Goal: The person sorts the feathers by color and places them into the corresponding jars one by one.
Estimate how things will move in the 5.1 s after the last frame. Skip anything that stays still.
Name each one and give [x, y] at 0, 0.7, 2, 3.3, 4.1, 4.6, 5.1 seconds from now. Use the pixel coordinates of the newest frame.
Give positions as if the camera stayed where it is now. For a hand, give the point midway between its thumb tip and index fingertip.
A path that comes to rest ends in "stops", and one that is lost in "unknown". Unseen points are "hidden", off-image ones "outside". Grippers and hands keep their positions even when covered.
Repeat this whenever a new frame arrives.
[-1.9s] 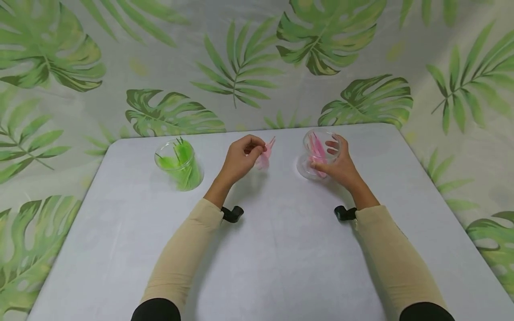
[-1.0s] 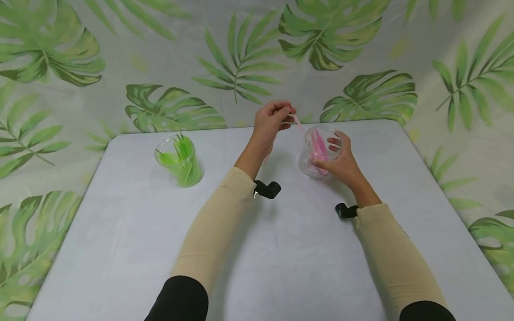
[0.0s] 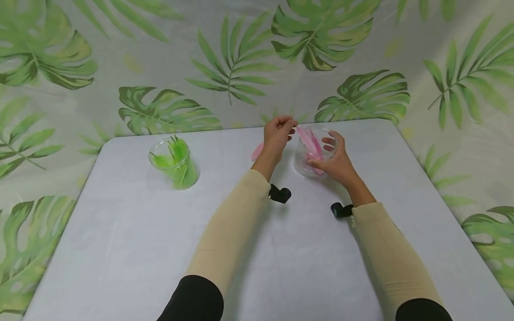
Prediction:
pink feather: [257, 152] [257, 152] [257, 152] [248, 151] [277, 139] [258, 144] [262, 164]
pink feather: [261, 156] [261, 156] [261, 156] [251, 155] [247, 150] stops
left hand: [298, 121] [302, 132] [250, 151] [270, 149] [284, 140] [271, 143] [257, 149]

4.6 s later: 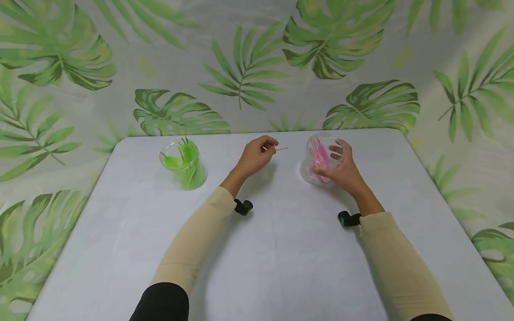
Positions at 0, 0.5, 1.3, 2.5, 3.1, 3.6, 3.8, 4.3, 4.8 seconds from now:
pink feather: [266, 148] [270, 168] [284, 149] [314, 147] [315, 153] hidden hidden hidden hidden
left hand: [279, 148] [265, 153] [273, 134] [302, 133] [308, 140] [301, 142] [294, 144] [280, 152] [282, 154]

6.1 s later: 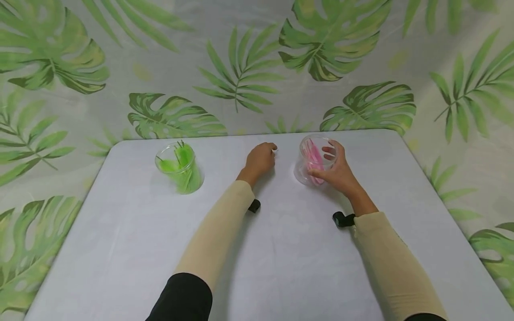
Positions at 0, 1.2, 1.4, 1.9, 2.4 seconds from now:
pink feather: [273, 152] [266, 158] [275, 152] [295, 143] hidden
left hand: [278, 152] [256, 138] [262, 133] [283, 120] unknown

